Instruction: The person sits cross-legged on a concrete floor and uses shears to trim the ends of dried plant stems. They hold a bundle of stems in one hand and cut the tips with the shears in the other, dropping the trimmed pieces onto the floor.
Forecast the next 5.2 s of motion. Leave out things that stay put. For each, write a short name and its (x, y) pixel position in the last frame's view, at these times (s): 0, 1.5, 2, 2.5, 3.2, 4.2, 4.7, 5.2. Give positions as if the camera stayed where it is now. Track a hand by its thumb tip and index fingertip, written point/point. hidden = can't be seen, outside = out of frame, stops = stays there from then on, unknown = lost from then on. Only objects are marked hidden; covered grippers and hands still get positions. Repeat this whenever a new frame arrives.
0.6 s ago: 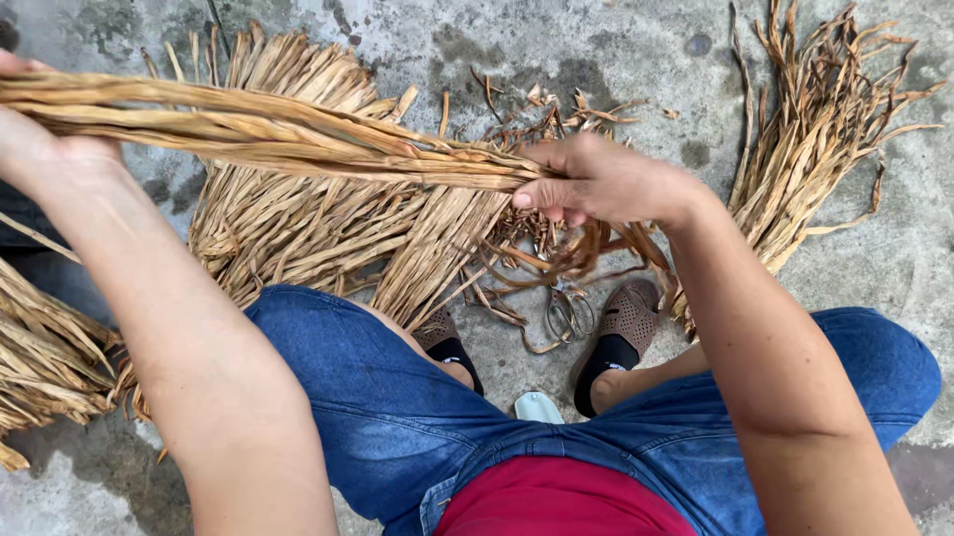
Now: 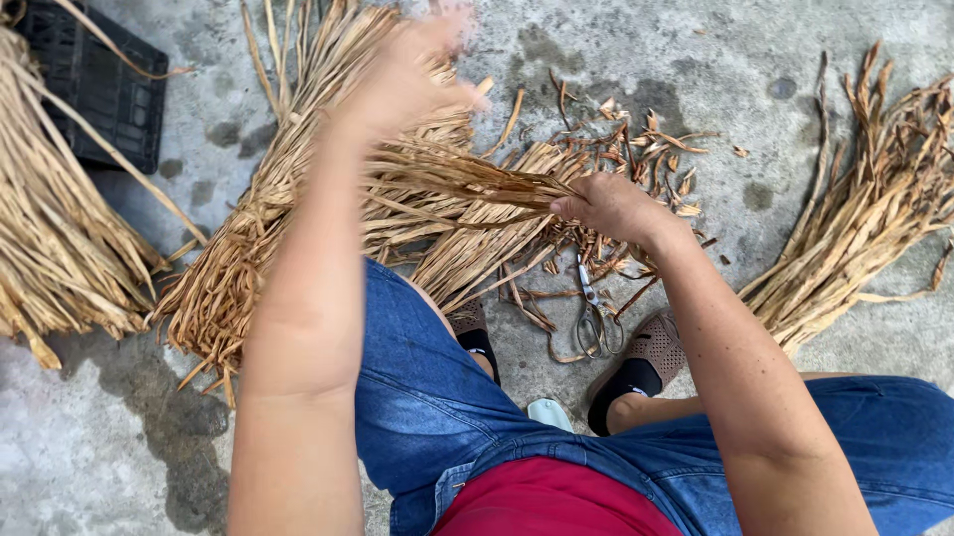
bundle of dried plant stems: (465, 176) (517, 71) (528, 79) (550, 112) (558, 130) (556, 146) (559, 163) (547, 138)
metal shears: (590, 305) (591, 295) (707, 245) (704, 203) (718, 195) (749, 207) (722, 205) (698, 217)
left hand: (467, 111)/(459, 22) (519, 42)/(537, 93) (538, 43)/(550, 96) (563, 93)/(567, 125) (563, 109)/(548, 142) (560, 124)/(540, 159) (572, 146)/(551, 173) (560, 130)/(548, 150)
right hand: (556, 208)/(576, 209) (580, 312)/(606, 296) (675, 254)/(690, 216) (690, 231)/(674, 190) (647, 234)/(713, 177) (679, 228)/(732, 170) (667, 229)/(694, 181) (648, 261)/(676, 197)

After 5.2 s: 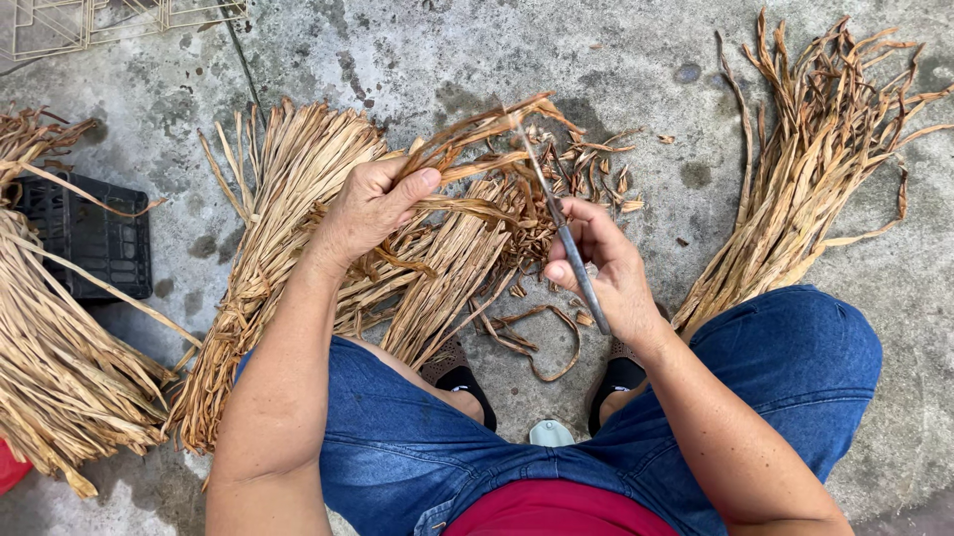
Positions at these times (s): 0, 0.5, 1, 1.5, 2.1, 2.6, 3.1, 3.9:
bundle of dried plant stems: (429, 185) (429, 188) (441, 210) (418, 175) (430, 189) (399, 179) (391, 175) (375, 169)
metal shears: (559, 220) (526, 249) (527, 241) (591, 221) (550, 231) (559, 226) (594, 201) (525, 258)
left hand: (433, 176)/(438, 194) (447, 183)/(454, 174) (470, 206)/(471, 182) (406, 155)/(424, 157) (432, 177)/(447, 182) (392, 157)/(417, 158) (381, 148)/(411, 156) (351, 138)/(358, 151)
right hand: (545, 268)/(559, 205) (519, 290)/(520, 235) (521, 273)/(518, 237) (569, 258)/(566, 214) (535, 260)/(532, 233) (578, 238)/(531, 227) (598, 213)/(565, 207) (538, 264)/(503, 270)

